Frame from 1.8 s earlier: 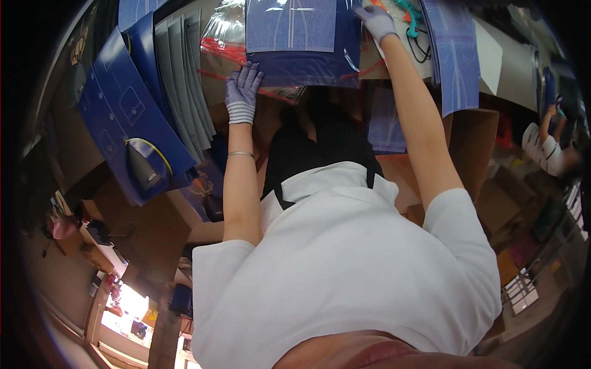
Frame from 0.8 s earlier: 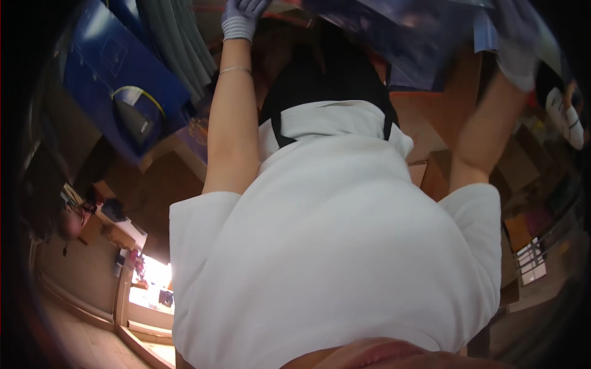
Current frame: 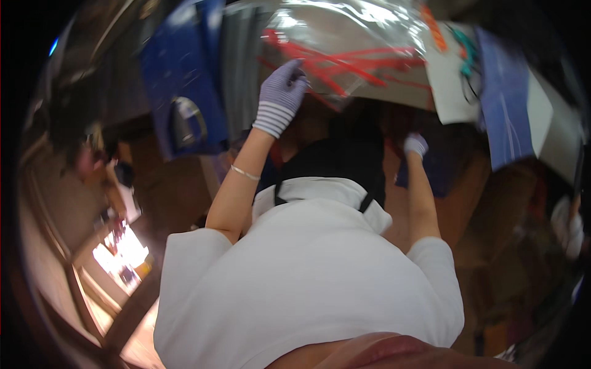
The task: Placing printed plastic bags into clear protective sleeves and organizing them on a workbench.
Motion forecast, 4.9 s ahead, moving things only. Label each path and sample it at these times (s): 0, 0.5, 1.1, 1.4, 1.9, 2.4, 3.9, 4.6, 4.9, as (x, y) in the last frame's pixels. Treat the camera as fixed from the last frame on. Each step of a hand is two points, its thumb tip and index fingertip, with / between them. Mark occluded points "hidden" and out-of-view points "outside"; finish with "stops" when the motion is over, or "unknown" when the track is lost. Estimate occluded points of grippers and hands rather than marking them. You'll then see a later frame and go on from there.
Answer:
dark blue printed paper shirt: (180, 78) (159, 93) (448, 90) (496, 104) (444, 113) (405, 96) (383, 104) (390, 102) (389, 101)
clear plastic sleeve with red strip: (351, 37) (351, 37) (351, 37) (351, 37) (319, 25) (320, 24) (313, 26) (308, 29) (308, 31)
left hand: (303, 81)/(300, 68) (183, 70)/(173, 72) (311, 73)/(324, 63) (343, 51)/(343, 46) (345, 37)/(344, 39) outside (295, 51)/(292, 49) (293, 64)/(288, 62) (290, 64)/(285, 62)
right hand: (410, 133)/(410, 139) (364, 98)/(364, 94) (516, 136)/(527, 123) (522, 198)/(533, 193) (470, 199)/(488, 199) (443, 183)/(450, 168) (442, 138)/(441, 135) stops

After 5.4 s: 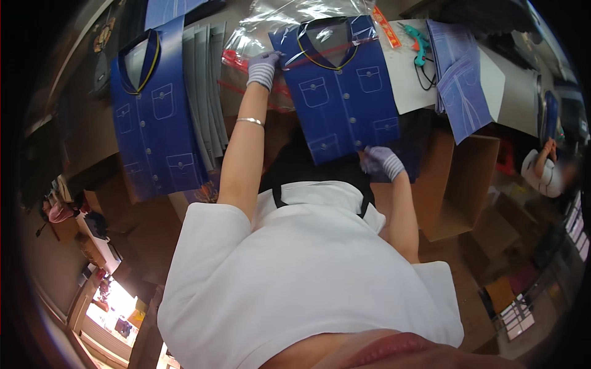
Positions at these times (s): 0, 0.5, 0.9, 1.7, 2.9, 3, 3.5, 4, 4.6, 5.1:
dark blue printed paper shirt: (344, 92) (335, 87) (333, 89) (369, 103) (334, 36) (335, 38) (340, 66) (318, 79) (308, 88) (313, 88)
clear plastic sleeve with red strip: (314, 23) (325, 29) (327, 52) (365, 98) (334, 36) (335, 38) (340, 66) (318, 79) (308, 88) (313, 88)
light blue printed paper trousers: (462, 88) (462, 88) (462, 88) (462, 88) (481, 120) (476, 129) (358, 79) (302, 66) (315, 71) (326, 71)
left hand: (278, 51)/(279, 52) (285, 49)/(280, 52) (284, 96)/(283, 93) (289, 188)/(293, 184) (323, 69)/(323, 70) (340, 61)/(339, 61) (358, 76)/(359, 72) (319, 83)/(322, 82) (273, 109)/(277, 112) (276, 106)/(281, 108)
right hand: (364, 150)/(365, 155) (382, 36)/(384, 35) (388, 84)/(388, 82) (421, 155)/(423, 143) (482, 164)/(481, 159) (465, 178)/(467, 172) (362, 110)/(357, 103) (320, 169)/(317, 168) (284, 117)/(286, 109) (447, 151)/(447, 153)

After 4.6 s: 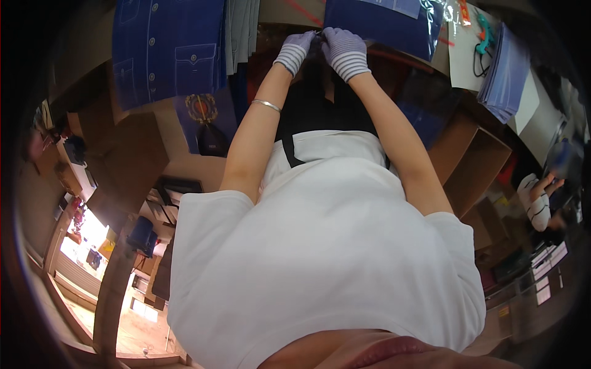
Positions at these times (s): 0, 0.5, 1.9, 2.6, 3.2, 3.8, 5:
dark blue printed paper shirt: (380, 18) (381, 21) (478, 87) (420, 121) (450, 128) stops
clear plastic sleeve with red strip: (380, 18) (381, 21) (478, 87) (420, 121) (450, 128) stops
light blue printed paper trousers: (392, 6) (400, 11) (468, 59) (432, 120) (451, 132) stops
dark blue printed paper shirt: (164, 46) (164, 46) (164, 46) (164, 46) (162, 2) (451, 4) (491, 115)
left hand: (312, 31)/(312, 36) (315, 29)/(319, 33) outside outside outside unknown
right hand: (325, 42)/(330, 35) (480, 136)/(478, 139) (542, 125)/(541, 108) (388, 98)/(388, 98) (333, 62)/(326, 54) (412, 45)/(437, 27) (475, 165)/(482, 166)

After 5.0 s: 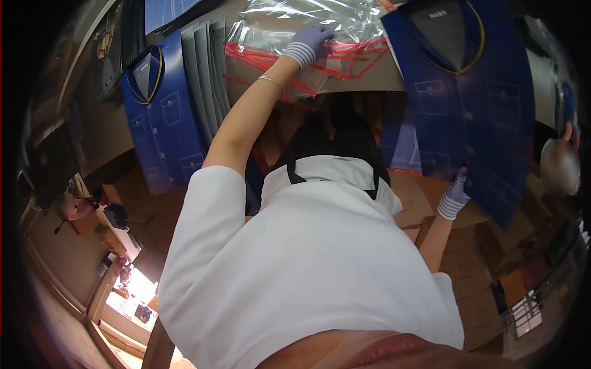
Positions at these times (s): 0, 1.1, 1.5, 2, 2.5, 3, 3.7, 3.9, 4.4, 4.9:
dark blue printed paper shirt: (464, 111) (439, 108) (368, 107) (363, 109) (375, 96) (375, 94) (351, 79) (355, 76) (352, 80) (376, 88)
clear plastic sleeve with red strip: (309, 28) (314, 22) (318, 18) (313, 20) (295, 23) (292, 22) (321, 16) (332, 13) (351, 61) (377, 78)
left hand: (328, 42)/(329, 36) (300, 17)/(299, 17) (299, 25)/(296, 22) (284, 43)/(283, 39) (275, 47)/(273, 45) (270, 50)/(268, 46) (281, 41)/(282, 40) (288, 38)/(288, 38) (307, 123)/(302, 123) (307, 158)/(308, 156)
right hand: (461, 170)/(471, 167) (470, 166)/(470, 157) (424, 134)/(423, 134) (414, 149)/(413, 137) (407, 145)/(415, 135) (400, 144)/(403, 137) (404, 68)/(403, 69) (392, 14)/(400, 13) (402, 118)/(403, 115) (416, 144)/(424, 133)

